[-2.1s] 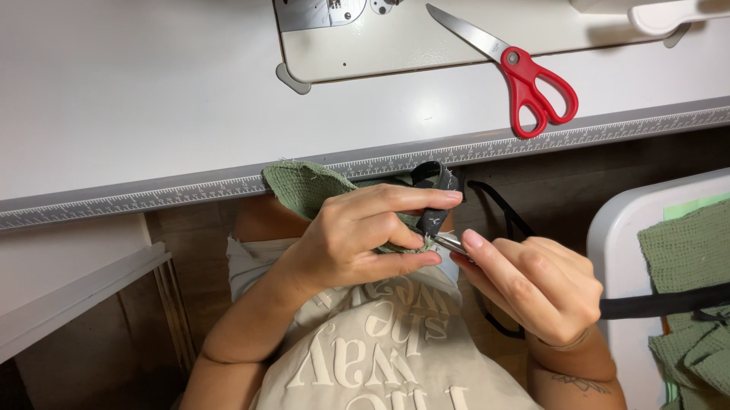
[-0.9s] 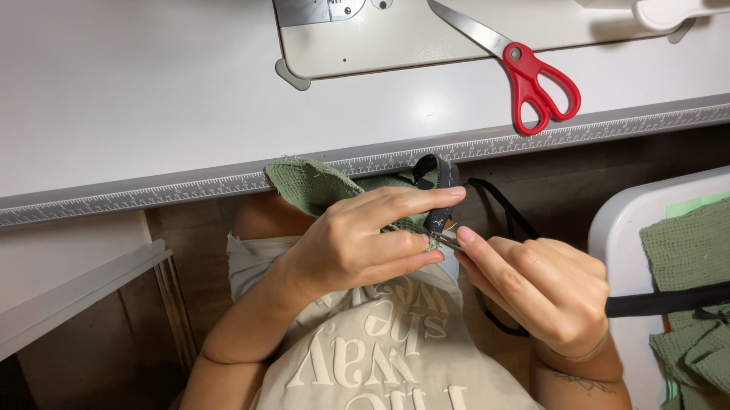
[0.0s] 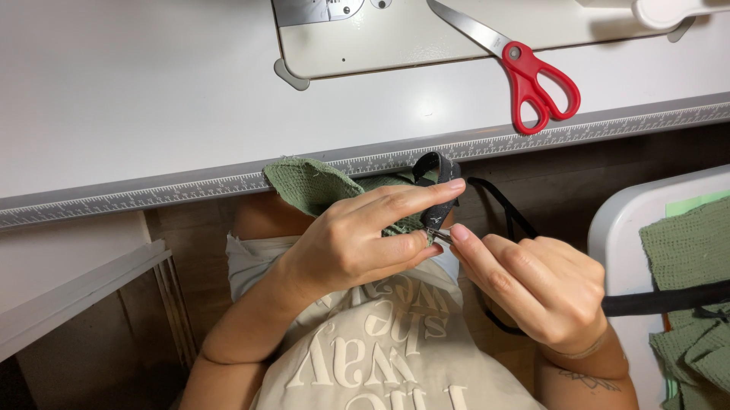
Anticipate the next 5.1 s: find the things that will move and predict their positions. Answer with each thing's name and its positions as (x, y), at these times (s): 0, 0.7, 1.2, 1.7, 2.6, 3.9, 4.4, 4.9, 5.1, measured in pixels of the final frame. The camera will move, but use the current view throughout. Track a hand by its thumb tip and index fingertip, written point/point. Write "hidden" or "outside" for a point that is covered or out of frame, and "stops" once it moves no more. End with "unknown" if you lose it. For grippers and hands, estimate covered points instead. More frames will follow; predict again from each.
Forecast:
metal thread snips: (445, 236) (514, 229) (553, 205) (501, 190) (446, 241) (446, 239) (505, 215) (530, 181) (483, 161)
green waffle fabric piece: (322, 188) (317, 190) (305, 193) (306, 189) (314, 190) (311, 193) (316, 187) (305, 191) (313, 188)
black zipper tape: (444, 180) (443, 180) (492, 179) (433, 173) (441, 172) (448, 182) (444, 180) (454, 169) (419, 166)
left hand: (435, 243)/(410, 244) (436, 247)/(411, 243) (442, 225)/(420, 211) (426, 256)/(407, 244) (435, 251)/(409, 248) (435, 258)/(391, 255) (435, 224)/(432, 224) (436, 257)/(418, 240) (434, 254)/(417, 247)
right hand: (469, 242)/(458, 230) (483, 236)/(528, 216) (479, 197)/(537, 207) (484, 203)/(502, 167) (457, 251)/(458, 219) (451, 246)/(455, 216) (446, 213)/(499, 213) (459, 182)/(516, 178) (430, 178)/(474, 172)

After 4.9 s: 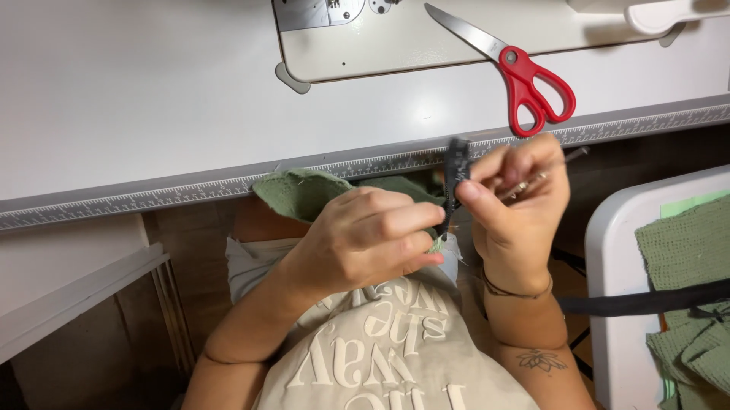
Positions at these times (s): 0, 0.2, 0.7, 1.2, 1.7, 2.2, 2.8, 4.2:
metal thread snips: (530, 182) (484, 164) (480, 251) (460, 237) (489, 219) (509, 192) (462, 228) (506, 167)
green waffle fabric piece: (310, 192) (318, 189) (308, 190) (319, 184) (327, 185) (316, 191) (365, 220) (326, 187)
black zipper tape: (456, 171) (421, 168) (440, 171) (441, 192) (453, 203) (451, 176) (389, 150) (441, 181)
left hand: (439, 257)/(421, 240) (437, 255)/(420, 247) (432, 249)/(420, 236) (432, 249)/(434, 229) (446, 250)/(437, 232) (428, 210)/(429, 203) (371, 193)/(384, 199) (449, 232)/(439, 233)
right hand: (461, 184)/(516, 180) (432, 180)/(476, 174) (490, 235)/(485, 225) (484, 249)/(482, 228) (492, 234)/(519, 216) (439, 189)/(456, 194) (422, 228)/(434, 224) (442, 180)/(481, 181)

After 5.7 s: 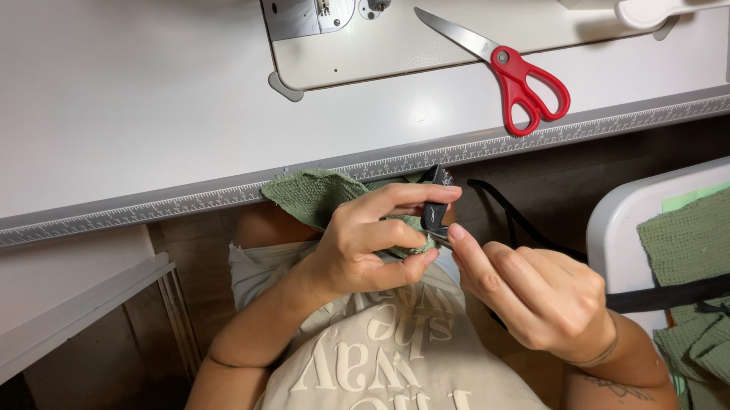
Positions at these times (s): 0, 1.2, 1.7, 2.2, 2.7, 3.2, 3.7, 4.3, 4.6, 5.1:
metal thread snips: (443, 240) (489, 206) (484, 179) (477, 254) (456, 243) (489, 226) (559, 219) (489, 164) (475, 251) (462, 252)
green waffle fabric piece: (322, 196) (314, 195) (309, 200) (306, 199) (310, 199) (317, 197) (314, 198) (308, 198) (311, 198) (316, 197)
black zipper tape: (436, 188) (449, 185) (441, 183) (433, 207) (435, 201) (439, 205) (478, 191) (424, 193) (433, 195) (438, 194)
left hand: (437, 244)/(416, 252) (420, 233)/(421, 222) (435, 249)/(420, 243) (415, 250)/(399, 242) (429, 253)/(409, 246) (436, 258)/(421, 247) (430, 229)/(421, 226) (433, 263)/(412, 250) (434, 270)/(410, 256) (441, 272)/(416, 257)
right hand: (462, 248)/(454, 228) (444, 207)/(463, 212) (446, 195)/(451, 194) (462, 265)/(487, 212) (461, 252)/(475, 220) (486, 229)/(497, 202) (476, 210)/(543, 221) (483, 189)/(481, 158) (482, 249)/(488, 232) (477, 259)/(476, 232)

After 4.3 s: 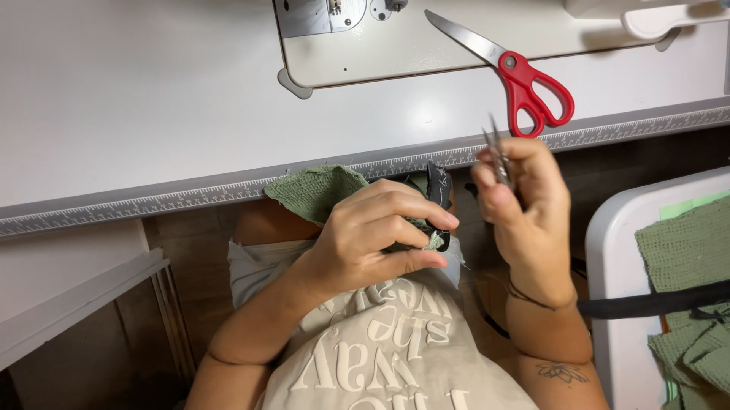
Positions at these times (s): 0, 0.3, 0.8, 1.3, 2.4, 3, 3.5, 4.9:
metal thread snips: (501, 165) (486, 251) (472, 252) (459, 245) (560, 219) (553, 181) (497, 235) (483, 253)
green waffle fabric piece: (323, 192) (326, 192) (330, 192) (331, 193) (333, 189) (322, 192) (320, 194) (340, 191)
black zipper tape: (438, 191) (448, 193) (452, 193) (455, 192) (486, 186) (477, 186) (440, 196) (459, 210)
left hand: (446, 261)/(424, 248) (447, 268)/(422, 254) (452, 270)/(427, 255) (457, 271)/(431, 254) (443, 227)/(428, 226) (449, 227)/(442, 225) (437, 237)/(414, 235) (447, 257)/(427, 250)
right hand: (496, 190)/(492, 160) (492, 249)/(499, 233) (487, 259)/(487, 232) (469, 257)/(476, 224) (482, 208)/(541, 224) (489, 183)/(537, 188) (470, 245)/(503, 203) (477, 254)/(499, 233)

